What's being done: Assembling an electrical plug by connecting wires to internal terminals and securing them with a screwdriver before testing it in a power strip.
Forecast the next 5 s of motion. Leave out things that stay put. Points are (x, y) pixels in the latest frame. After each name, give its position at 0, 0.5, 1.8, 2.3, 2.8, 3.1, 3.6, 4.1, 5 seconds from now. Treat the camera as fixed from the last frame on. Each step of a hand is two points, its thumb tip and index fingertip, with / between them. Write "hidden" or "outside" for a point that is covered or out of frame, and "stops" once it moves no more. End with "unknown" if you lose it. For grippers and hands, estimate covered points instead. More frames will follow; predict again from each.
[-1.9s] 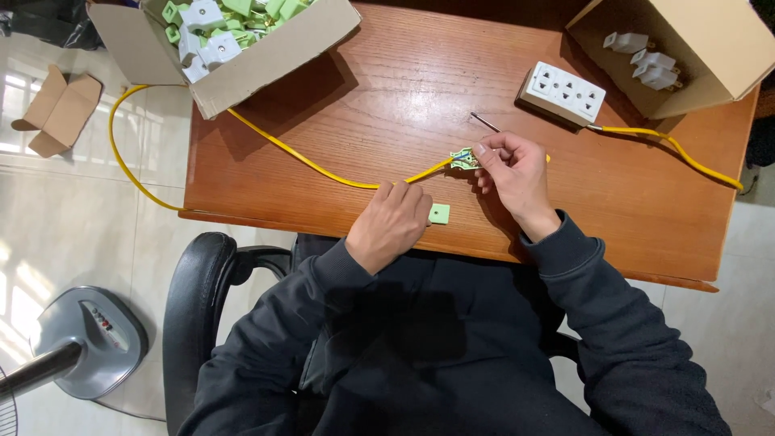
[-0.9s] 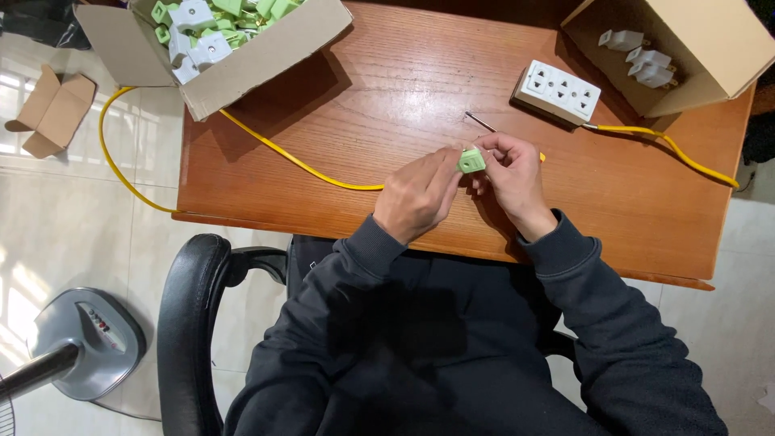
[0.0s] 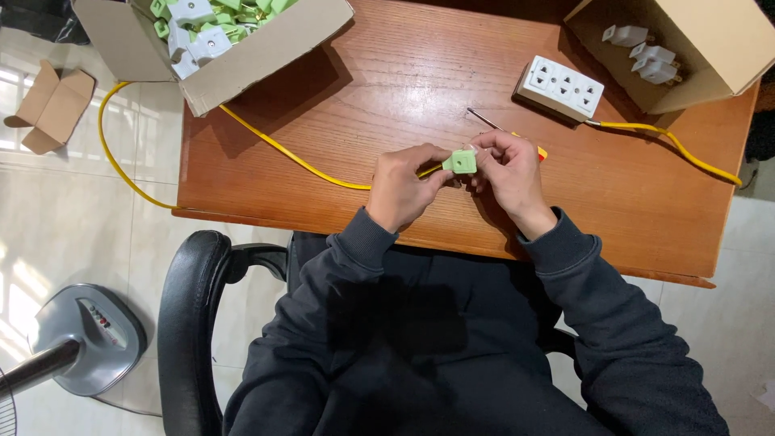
green plug body with prongs: (463, 163) (461, 162) (466, 156) (468, 156) (475, 154) (462, 157) (466, 161) (468, 159) (452, 150)
green plug cover: (463, 161) (461, 160) (467, 149) (465, 147) (471, 145) (460, 152) (463, 156) (467, 154) (452, 148)
left hand: (454, 171)/(452, 154) (451, 169)/(449, 158) (453, 162)/(458, 146) (449, 163)/(450, 154) (457, 164)/(462, 153) (462, 164)/(464, 143) (468, 169)/(468, 149) (465, 171)/(459, 158) (445, 158)/(452, 148)
right hand: (472, 146)/(468, 148) (474, 142)/(463, 146) (464, 158)/(459, 142) (476, 149)/(454, 139) (483, 147)/(468, 135) (468, 155)/(465, 149) (467, 161)/(474, 157) (470, 160)/(474, 157) (469, 151)/(469, 147)

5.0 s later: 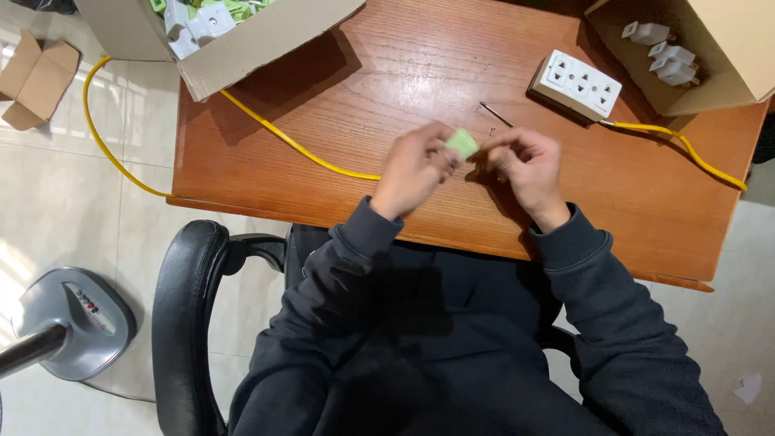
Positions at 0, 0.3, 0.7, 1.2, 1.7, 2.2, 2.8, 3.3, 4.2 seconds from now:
green plug body with prongs: (461, 145) (434, 130) (435, 136) (440, 138) (464, 155) (446, 144) (446, 140) (455, 139) (456, 142)
green plug cover: (461, 144) (434, 130) (435, 136) (440, 138) (464, 153) (446, 144) (446, 140) (455, 139) (456, 142)
yellow cable: (295, 147) (284, 148) (281, 149) (280, 148) (290, 152) (284, 147) (282, 145) (289, 146) (289, 145)
yellow and red screwdriver: (506, 121) (506, 121) (509, 118) (546, 124) stops
small metal screw: (493, 131) (493, 131) (494, 132) (474, 130) (474, 130) (468, 132) (477, 134) (461, 146) hidden
left hand: (454, 153)/(461, 144) (433, 141)/(435, 126) (431, 146)/(435, 132) (436, 149)/(438, 136) (460, 170)/(460, 159) (445, 160)/(440, 142) (443, 156)/(443, 142) (459, 160)/(455, 141) (451, 153)/(453, 141)
right hand: (481, 148)/(479, 143) (476, 149)/(478, 136) (497, 138)/(495, 129) (479, 145)/(479, 141) (468, 156)/(465, 138) (467, 140)/(469, 128) (477, 131)/(477, 133) (462, 141)/(463, 142) (472, 158)/(471, 146)

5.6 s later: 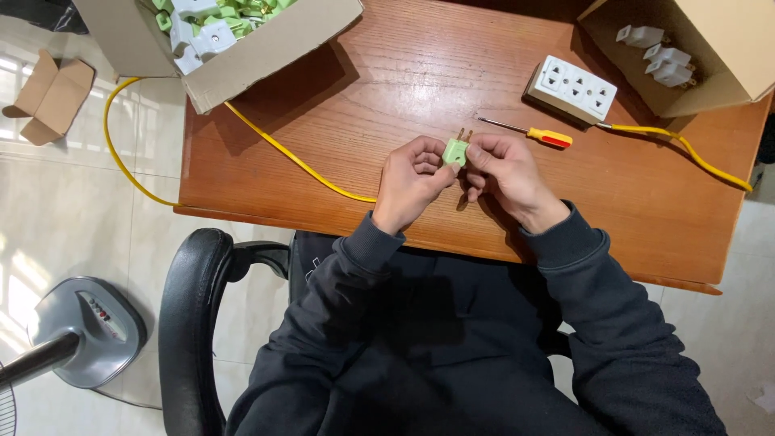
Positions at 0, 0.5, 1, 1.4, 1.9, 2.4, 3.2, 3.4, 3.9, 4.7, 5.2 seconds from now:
green plug body with prongs: (455, 151) (459, 147) (456, 148) (456, 147) (456, 148) (457, 150) (454, 150) (452, 148) (455, 147) (438, 138) (443, 142)
green plug cover: (455, 151) (459, 147) (456, 148) (456, 147) (456, 148) (457, 150) (454, 150) (452, 148) (455, 147) (438, 138) (443, 142)
left hand: (457, 168)/(451, 154) (461, 164)/(450, 145) (456, 163)/(451, 146) (456, 163)/(455, 146) (457, 165)/(452, 145) (458, 167)/(451, 144) (453, 163)/(455, 144) (449, 163)/(449, 139) (454, 162)/(450, 143) (442, 152)/(436, 131) (444, 160)/(436, 140)
right hand: (464, 144)/(459, 156) (458, 145)/(456, 152) (453, 149)/(459, 146) (451, 154)/(462, 142) (451, 151)/(460, 140) (449, 154)/(457, 148) (449, 159)/(463, 140) (444, 156)/(455, 144) (444, 152)/(450, 147) (454, 171)/(456, 158) (441, 177)/(452, 179)

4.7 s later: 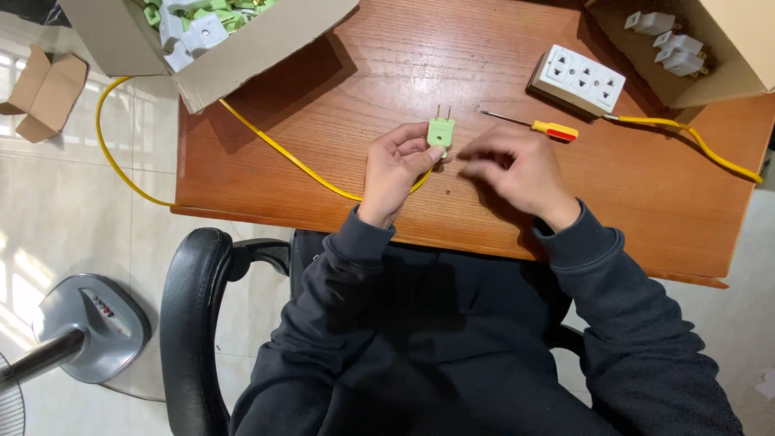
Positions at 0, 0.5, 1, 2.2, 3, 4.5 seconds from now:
yellow and red screwdriver: (533, 125) (533, 125) (533, 125) (533, 125) (536, 140) (491, 154)
left hand: (444, 148)/(437, 126) (446, 156)/(438, 135) (448, 157)/(442, 136) (450, 157)/(441, 135) (447, 151)/(445, 144) (452, 156)/(445, 147)
right hand: (456, 167)/(459, 154) (444, 173)/(454, 175) (454, 142)/(452, 142) (457, 138)/(448, 134) (549, 142)/(551, 137) (485, 173)/(545, 172)

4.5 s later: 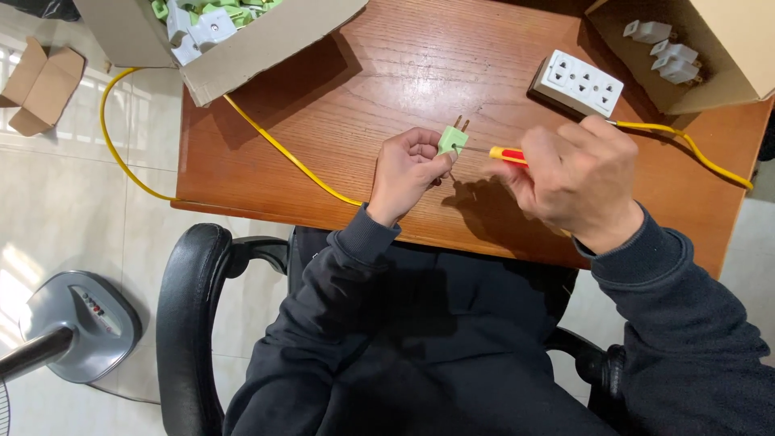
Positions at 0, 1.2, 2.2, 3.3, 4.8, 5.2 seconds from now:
yellow and red screwdriver: (495, 153) (495, 162) (499, 156) (498, 162) (504, 171) (504, 172)
right hand: (489, 171)/(548, 171) (494, 183)/(533, 170) (498, 170)/(526, 146) (499, 180)/(538, 166) (503, 179)/(519, 183) (507, 184)/(524, 175)

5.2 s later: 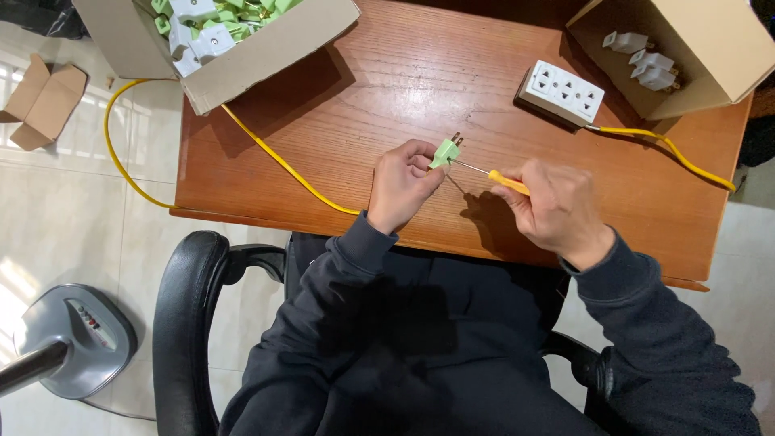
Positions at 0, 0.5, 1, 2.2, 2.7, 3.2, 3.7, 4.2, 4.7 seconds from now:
green plug body with prongs: (446, 153) (448, 150) (443, 148) (434, 148) (434, 149) (437, 148) (457, 168) (470, 151) (478, 151)
green plug cover: (446, 153) (448, 150) (443, 148) (434, 148) (434, 149) (437, 148) (457, 168) (470, 151) (478, 150)
yellow cable: (282, 163) (283, 163) (282, 161) (281, 161) (282, 160) (283, 160) (288, 164) (304, 157) (321, 162)
yellow and red screwdriver: (493, 176) (528, 165) (499, 138) (499, 123) stops
left hand: (443, 172)/(441, 158) (445, 169)/(442, 154) (443, 161)/(445, 143) (439, 166)/(438, 140) (438, 165)/(437, 139) (430, 160)/(437, 133) (452, 172)/(465, 150) (445, 163)/(448, 151) (466, 193)/(460, 182)
right hand: (496, 187)/(512, 179) (528, 178)/(531, 167) (495, 164)/(497, 148) (540, 343)/(527, 376) (543, 399)/(526, 402) (424, 265)/(430, 271) (453, 175)/(454, 144) (476, 153)/(469, 134) (471, 164)/(474, 137)

